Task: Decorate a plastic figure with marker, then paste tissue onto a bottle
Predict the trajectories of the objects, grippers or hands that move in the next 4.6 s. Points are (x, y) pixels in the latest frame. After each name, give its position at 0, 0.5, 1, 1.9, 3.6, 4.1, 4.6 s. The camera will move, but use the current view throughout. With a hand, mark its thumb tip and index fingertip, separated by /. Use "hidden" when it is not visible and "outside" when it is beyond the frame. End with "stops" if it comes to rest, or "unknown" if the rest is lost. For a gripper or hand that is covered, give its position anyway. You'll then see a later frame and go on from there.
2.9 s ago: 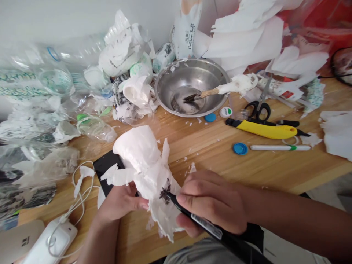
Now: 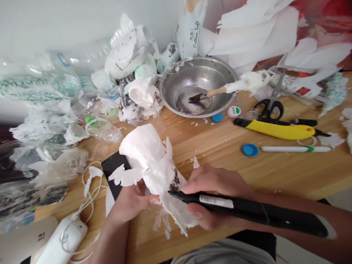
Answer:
white tissue-covered plastic figure: (157, 175) (158, 174) (158, 175) (144, 181) (144, 176) (143, 176) (145, 174)
black marker: hidden hidden (247, 215) (235, 205) hidden (247, 217) (245, 189)
left hand: (162, 198)/(164, 175) (165, 199)/(165, 182) (163, 199)/(164, 183) (149, 210)/(149, 173) (151, 202)/(149, 173) (151, 203)/(147, 181) (151, 203)/(147, 185)

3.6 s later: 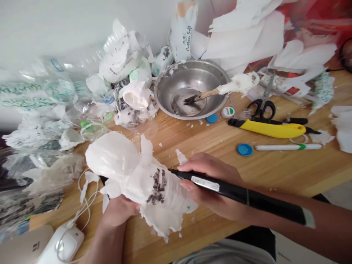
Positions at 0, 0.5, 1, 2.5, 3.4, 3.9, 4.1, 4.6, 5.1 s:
white tissue-covered plastic figure: (141, 180) (140, 180) (142, 178) hidden (134, 189) (137, 189) (138, 187) (144, 183) (155, 178)
black marker: hidden (240, 219) (237, 190) (228, 227) (212, 210) (212, 207) (211, 204) (213, 203) (226, 223)
left hand: (148, 206)/(146, 177) (149, 207)/(144, 185) (149, 208)/(144, 189) unknown

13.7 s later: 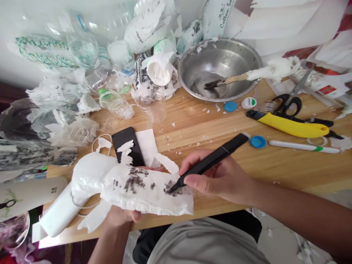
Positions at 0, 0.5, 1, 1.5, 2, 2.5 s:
black marker: (209, 163) (214, 160) (225, 169) (224, 175) (224, 178) (217, 170)
left hand: (137, 218)/(149, 169) (137, 212)/(149, 169) (135, 206)/(143, 167) (135, 209)/(144, 168) (110, 207)/(136, 164) (122, 215)/(140, 167)
right hand: (183, 183)/(184, 178) (185, 184)/(189, 183) (188, 192)/(185, 186) (186, 198)/(184, 188) (191, 206)/(186, 189) (189, 197)/(185, 185)

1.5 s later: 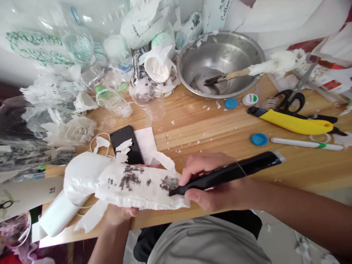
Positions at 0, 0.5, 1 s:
black marker: (225, 175) (226, 178) (218, 169)
left hand: (134, 210)/(143, 167) (108, 207)/(134, 163) (120, 216)/(138, 167)
right hand: (186, 199)/(183, 188) (191, 207)/(185, 190) (189, 198)/(184, 185)

